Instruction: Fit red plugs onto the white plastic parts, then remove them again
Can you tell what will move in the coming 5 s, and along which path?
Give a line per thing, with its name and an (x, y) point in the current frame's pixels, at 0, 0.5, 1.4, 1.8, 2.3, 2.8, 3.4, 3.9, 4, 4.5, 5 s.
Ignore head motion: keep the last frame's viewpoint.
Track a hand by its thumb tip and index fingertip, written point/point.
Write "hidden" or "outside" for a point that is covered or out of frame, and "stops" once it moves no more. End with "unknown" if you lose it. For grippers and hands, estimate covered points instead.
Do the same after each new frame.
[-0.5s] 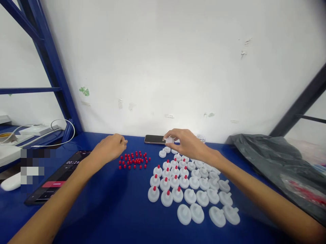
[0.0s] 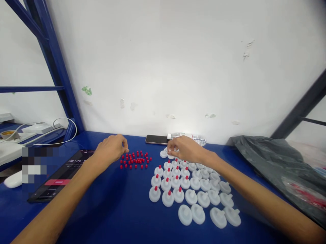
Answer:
white plastic part: (168, 166) (168, 166) (168, 166) (168, 163) (167, 153) (164, 154) (178, 138) (166, 156) (166, 156) (167, 163) (167, 163)
small red plug: (169, 161) (169, 161) (169, 159) (168, 158) (161, 151) (157, 150) hidden hidden hidden hidden hidden
left hand: (126, 151)/(126, 151) (117, 155)/(122, 155) (119, 159)/(122, 157) (129, 143)/(125, 147) (153, 145)/(149, 151) (160, 150)/(155, 159) (126, 125)/(120, 134) (125, 144)/(129, 143) (126, 145)/(129, 146) (121, 149)/(126, 149) (121, 155)/(127, 154)
right hand: (170, 153)/(170, 153) (174, 154)/(172, 155) (168, 162)/(167, 161) (169, 162)/(168, 162) (162, 156)/(163, 150) (158, 162)/(159, 158) (174, 139)/(170, 135) (165, 155)/(166, 155) (166, 156)/(167, 157) (167, 156)/(167, 158) (159, 170)/(159, 170)

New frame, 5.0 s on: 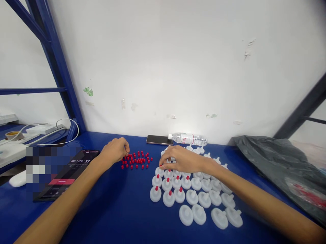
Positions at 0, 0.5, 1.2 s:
white plastic part: (159, 172) (162, 157) (161, 150)
left hand: (122, 155)/(127, 154) (137, 137)/(138, 138) (160, 147)/(153, 159)
right hand: (160, 170)/(160, 171) (163, 155)/(163, 155) (156, 154)/(156, 144)

